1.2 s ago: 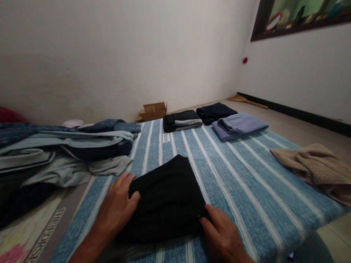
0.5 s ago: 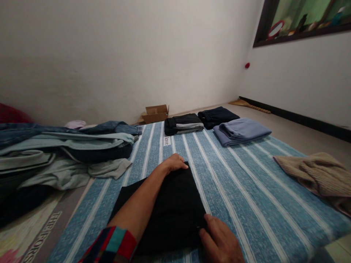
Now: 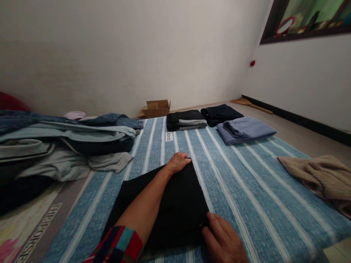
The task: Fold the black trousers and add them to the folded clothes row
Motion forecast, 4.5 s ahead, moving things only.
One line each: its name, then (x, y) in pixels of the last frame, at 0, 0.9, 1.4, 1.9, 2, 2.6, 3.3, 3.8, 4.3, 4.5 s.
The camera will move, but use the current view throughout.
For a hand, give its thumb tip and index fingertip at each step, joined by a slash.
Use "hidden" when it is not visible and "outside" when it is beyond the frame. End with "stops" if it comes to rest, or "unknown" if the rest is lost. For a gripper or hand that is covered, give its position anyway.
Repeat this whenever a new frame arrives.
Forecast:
black trousers: (170, 207) (163, 209) (158, 211) (157, 211) (157, 211) (159, 211) (157, 203) (158, 199) (158, 204) (156, 207)
left hand: (191, 161)/(185, 164) (188, 160)/(190, 156) (178, 166)/(182, 165) (169, 191)/(173, 180) (168, 191)/(172, 180) (164, 214)/(163, 192) (159, 224)/(161, 191) (159, 222)/(160, 191) (159, 223)/(161, 192) (155, 230)/(154, 196)
right hand: (213, 236)/(203, 231) (161, 225)/(165, 195) (162, 225)/(163, 198) (162, 228)/(163, 198) (162, 228)/(163, 198) (163, 229)/(165, 201) (150, 214)/(160, 185) unknown

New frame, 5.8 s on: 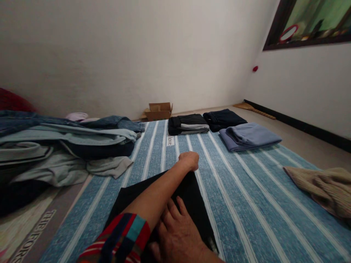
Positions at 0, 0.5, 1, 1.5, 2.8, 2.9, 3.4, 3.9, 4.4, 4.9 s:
black trousers: (167, 208) (167, 208) (164, 206) (165, 208) (157, 216) (155, 217) (154, 223) (157, 224) (162, 223) (163, 222)
right hand: (145, 249)/(147, 211) (147, 247)/(154, 212) (147, 249)/(154, 214) (148, 247)/(154, 212) (147, 251)/(154, 218) (147, 252)/(154, 218) (147, 261)/(150, 221) outside/(152, 228) (206, 216)/(208, 201) (203, 214)/(205, 201)

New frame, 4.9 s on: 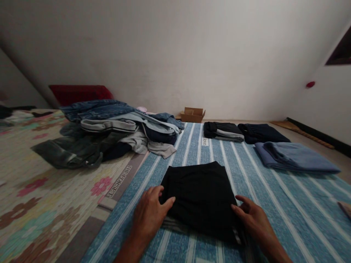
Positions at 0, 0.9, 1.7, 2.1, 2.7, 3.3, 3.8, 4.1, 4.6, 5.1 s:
black trousers: (199, 196) (201, 197) (197, 194) (197, 194) (196, 194) (192, 193) (191, 191) stops
left hand: (171, 197)/(164, 189) (178, 195)/(171, 184) (176, 188)/(170, 179) (174, 189)/(167, 180) (171, 191)/(159, 181) (170, 191)/(163, 182) (172, 189)/(167, 177) (209, 184)/(213, 178) (224, 180)/(230, 183) (223, 180)/(229, 181)
right hand: (233, 204)/(234, 197) (232, 203)/(232, 198) (229, 203)/(230, 200) (228, 202)/(232, 211) (228, 204)/(232, 206) (199, 210)/(204, 185) (199, 209)/(203, 184) (198, 213)/(201, 185) (193, 221)/(192, 191) (194, 225)/(190, 198)

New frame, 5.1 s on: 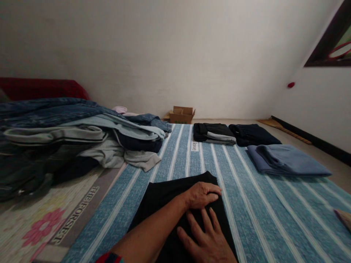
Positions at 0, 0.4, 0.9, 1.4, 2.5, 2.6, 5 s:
black trousers: (178, 216) (178, 219) (178, 220) (181, 224) (180, 226) (182, 226) (198, 206)
left hand: (217, 199)/(224, 199) (216, 200)/(222, 200) (219, 203)/(221, 190) (184, 206)/(190, 195) (151, 241)/(141, 203) (151, 244)/(145, 203) unknown
right hand: outside/(176, 230) outside/(176, 230) outside/(176, 232) outside/(176, 233) outside/(178, 235) outside/(178, 237) (249, 233)/(232, 200)

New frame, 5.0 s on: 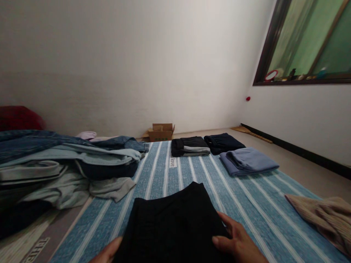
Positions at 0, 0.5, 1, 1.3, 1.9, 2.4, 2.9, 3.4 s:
black trousers: (172, 228) (190, 162) (191, 141) (192, 143) (189, 142) (190, 145) stops
right hand: (215, 241)/(204, 212) (211, 161)/(207, 152) (204, 136)/(206, 137) (206, 142)/(209, 142) (192, 146)/(194, 144) (191, 156)/(191, 151) (176, 206)/(174, 207) (172, 229)/(164, 225)

